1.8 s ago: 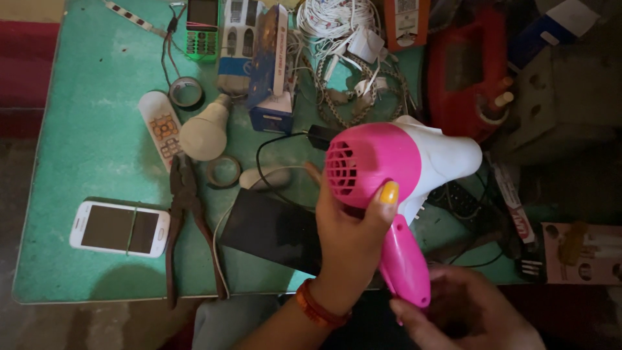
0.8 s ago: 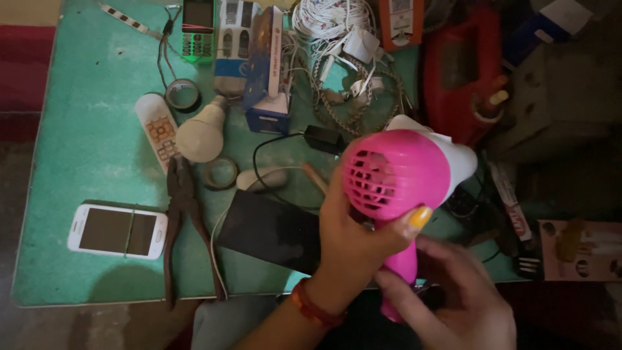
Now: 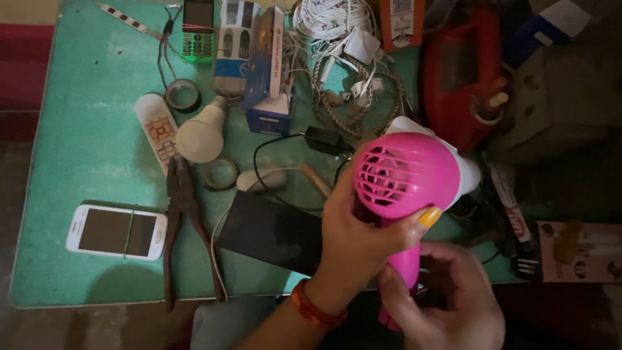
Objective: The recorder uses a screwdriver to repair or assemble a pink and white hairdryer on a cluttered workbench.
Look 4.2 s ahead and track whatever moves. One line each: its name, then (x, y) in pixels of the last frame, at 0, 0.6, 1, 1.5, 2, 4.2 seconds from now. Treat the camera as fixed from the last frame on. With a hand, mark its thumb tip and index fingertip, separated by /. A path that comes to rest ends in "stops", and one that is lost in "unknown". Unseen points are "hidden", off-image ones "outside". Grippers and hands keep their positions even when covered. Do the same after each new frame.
pink and white hairdryer: (410, 185) (408, 185) (407, 186) (421, 196) (422, 195) (416, 182)
pink handle cover: (410, 270) (407, 272) (405, 271) (399, 281) (407, 283) (556, 240)
left hand: (427, 218)/(391, 144) (425, 215)/(393, 145) (428, 219)/(390, 141) (441, 243)/(399, 144) (441, 239)/(405, 145) (391, 189)/(388, 168)
right hand: (387, 276)/(411, 253) (392, 272)/(411, 251) (391, 273)/(411, 241) (392, 275)/(412, 245) (390, 270)/(412, 239) (564, 249)/(571, 244)

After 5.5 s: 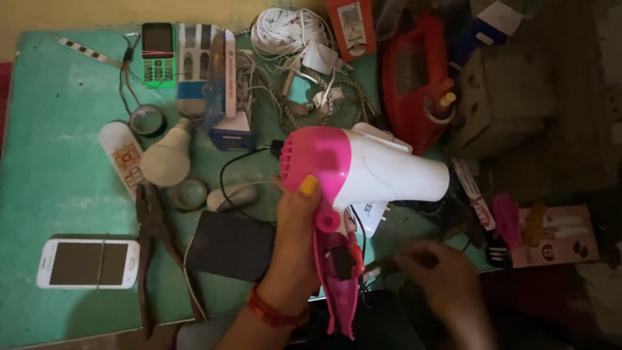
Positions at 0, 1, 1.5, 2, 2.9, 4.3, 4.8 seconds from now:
pink and white hairdryer: (350, 177) (340, 173) (346, 173) (256, 170) (161, 143) (343, 278) (346, 302)
left hand: (306, 179)/(337, 184) (295, 175)/(330, 184) (302, 177)/(334, 182) (200, 205)/(172, 198) (64, 190)/(166, 168) (311, 290)/(323, 262) (313, 324)/(307, 270)
right hand: (395, 260)/(400, 258) (445, 250)/(438, 250) (486, 255)/(477, 251) (501, 248)/(493, 243) (513, 241)/(504, 236) (395, 304)/(403, 304) unknown

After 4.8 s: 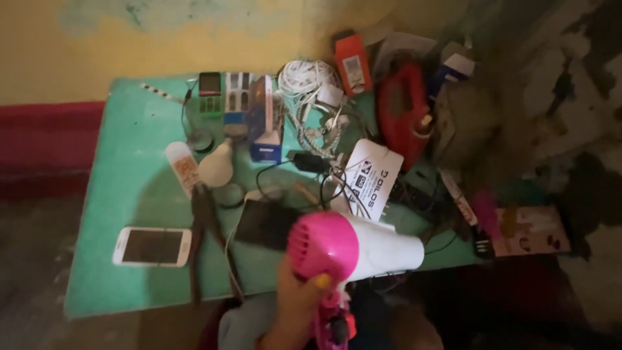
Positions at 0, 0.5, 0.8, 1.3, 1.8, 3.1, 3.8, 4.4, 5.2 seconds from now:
pink and white hairdryer: (350, 255) (281, 158) (257, 162) (194, 161) (194, 171) (329, 146) (371, 151) (369, 153) (363, 150)
yellow-handled screwdriver: (508, 224) (508, 224) (508, 224) (508, 224) (508, 224) hidden (454, 237) (427, 252) (406, 262)
left hand: (327, 265)/(321, 238) (212, 180)/(212, 187) (191, 185)/(189, 185) (136, 188)/(135, 190) (142, 180)/(144, 181) (305, 146)/(311, 145) (367, 161)/(356, 138) (365, 162)/(354, 143) (384, 165)/(347, 127)

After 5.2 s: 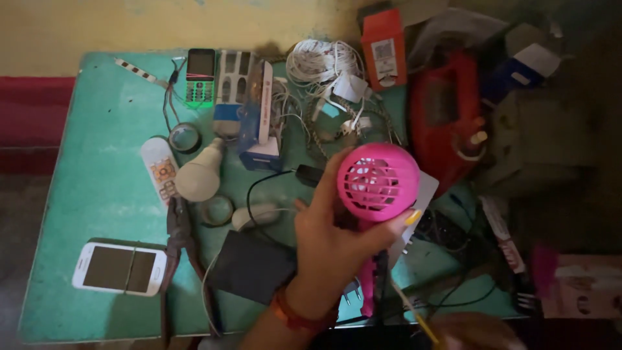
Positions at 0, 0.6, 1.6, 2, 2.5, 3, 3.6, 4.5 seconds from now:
yellow-handled screwdriver: (423, 315) (405, 312) (406, 315) stops

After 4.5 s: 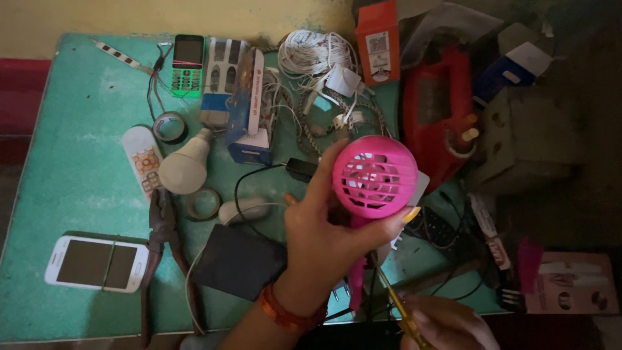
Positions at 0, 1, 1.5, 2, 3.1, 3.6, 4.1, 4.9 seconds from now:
pink and white hairdryer: (374, 185) (374, 183) (373, 182) (374, 182) (377, 179) (396, 176) stops
yellow-handled screwdriver: (401, 310) (404, 310) (410, 310) (408, 309) hidden hidden hidden (422, 313)
left hand: (406, 217)/(350, 140) (407, 215)/(347, 137) (406, 215)/(349, 139) (405, 214)/(349, 138) (389, 207)/(365, 149) (346, 174)/(360, 151) (344, 178)/(363, 160) (346, 188)/(351, 158)
right hand: (416, 338)/(418, 308) (430, 313)/(417, 320) (441, 314)/(426, 313) (424, 338)/(417, 313) unknown

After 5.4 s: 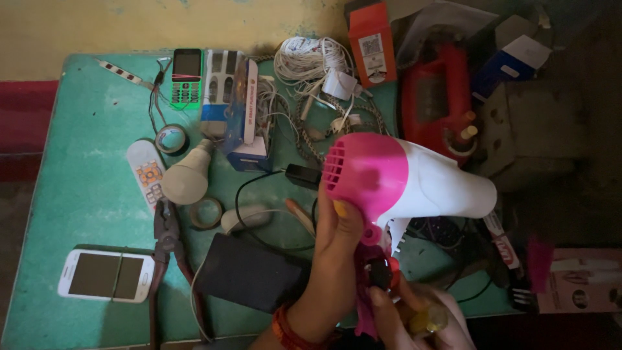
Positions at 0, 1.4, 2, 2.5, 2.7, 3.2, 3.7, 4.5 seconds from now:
pink and white hairdryer: (397, 188) (422, 206) (419, 203) (411, 198) (411, 199) (402, 192) (395, 189) (294, 150)
yellow-handled screwdriver: (428, 320) (429, 315) (427, 312) (532, 305) (542, 306) (458, 295) (400, 295) (485, 303)
left hand: (341, 194)/(352, 161) (372, 212)/(375, 165) (371, 216)/(373, 170) (356, 200)/(373, 171) (355, 198)/(375, 170) (339, 190)/(370, 178) (332, 189)/(357, 164) (214, 169)/(292, 169)
right hand: (380, 298)/(394, 287) (394, 296)/(415, 282) (391, 295)/(406, 272) (510, 288)/(503, 283) (513, 293)/(506, 282) (437, 294)/(436, 280) (394, 307)/(383, 268) (436, 294)/(439, 277)

